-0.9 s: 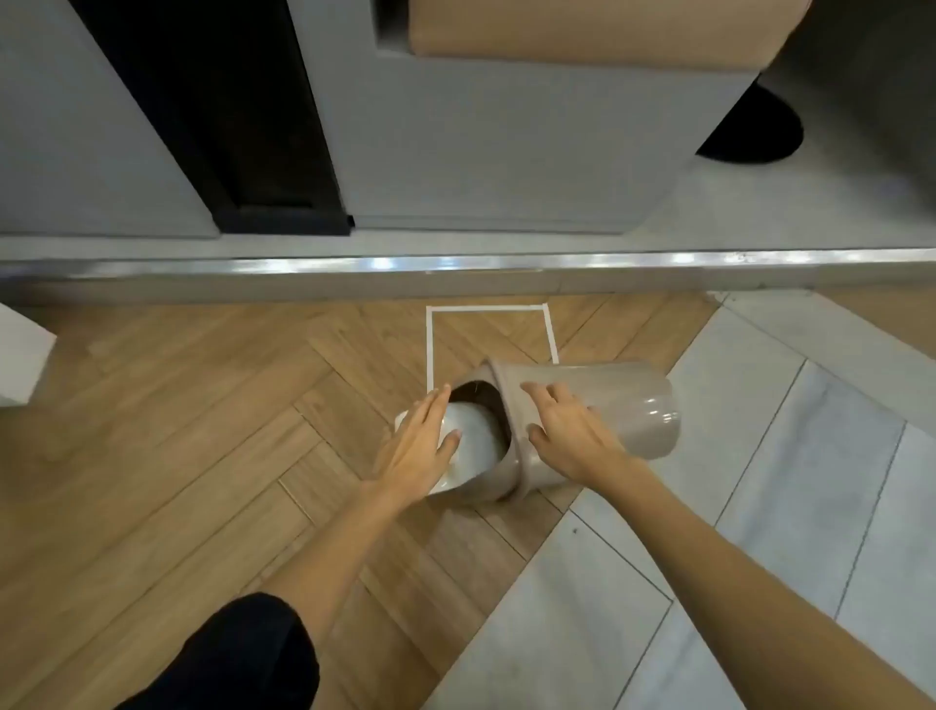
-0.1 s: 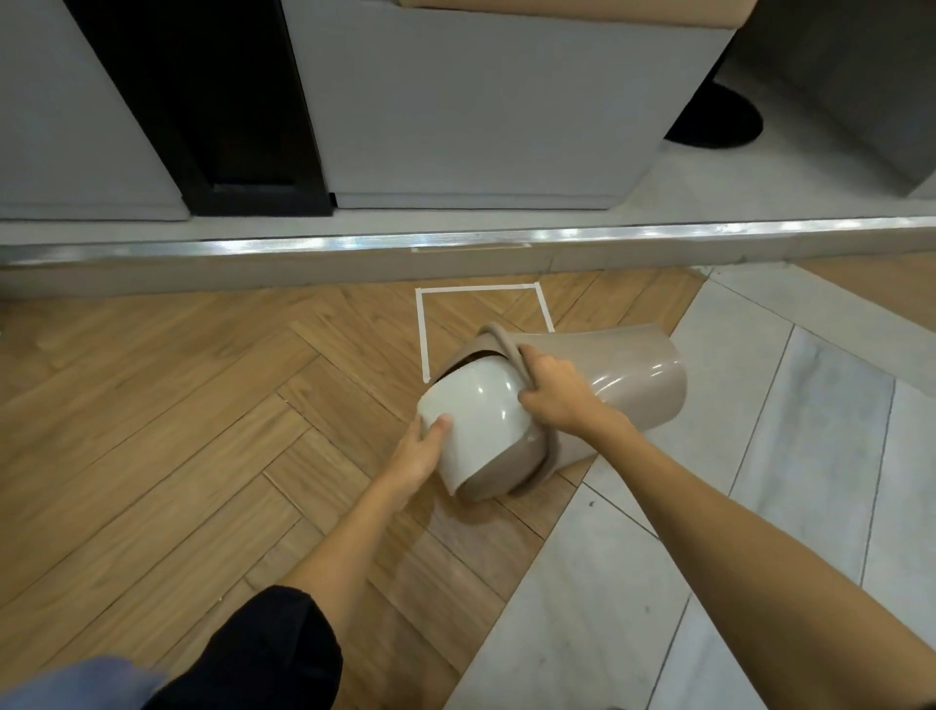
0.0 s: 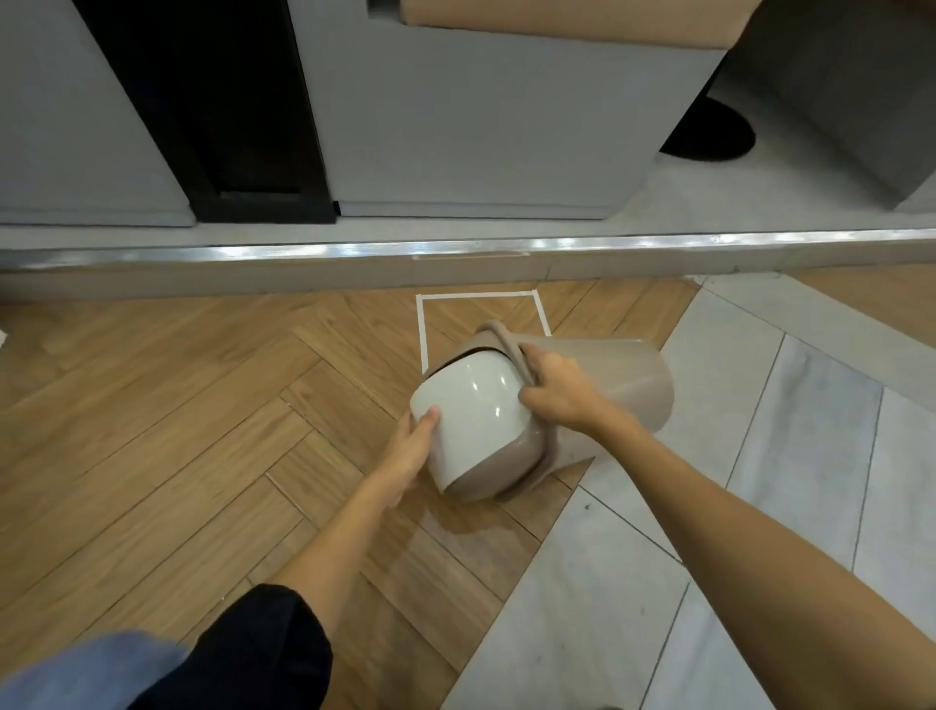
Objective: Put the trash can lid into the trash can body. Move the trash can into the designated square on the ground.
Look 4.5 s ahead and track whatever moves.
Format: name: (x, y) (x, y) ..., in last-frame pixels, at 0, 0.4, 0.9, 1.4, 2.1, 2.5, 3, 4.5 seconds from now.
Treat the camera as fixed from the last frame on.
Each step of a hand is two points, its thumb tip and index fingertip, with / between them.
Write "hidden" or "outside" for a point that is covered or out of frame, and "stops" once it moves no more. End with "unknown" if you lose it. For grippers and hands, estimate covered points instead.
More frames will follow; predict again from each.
beige trash can with white swing lid: (532, 410) (500, 367) (529, 379) (530, 373) (529, 368) (514, 351) (505, 313) (504, 257)
left hand: (436, 404)/(423, 405) (430, 309)/(415, 312) (515, 297)/(482, 279) (461, 324)/(454, 340) (487, 336)/(430, 331) (481, 313)/(428, 308) (474, 255)/(437, 249) (470, 213)/(445, 205)
right hand: (526, 392)/(512, 364) (559, 351)/(560, 309) (612, 411)/(604, 407) (612, 288)/(605, 297) (637, 318)/(609, 339) (605, 298)/(586, 314) (590, 260)/(581, 271) (573, 211)/(571, 218)

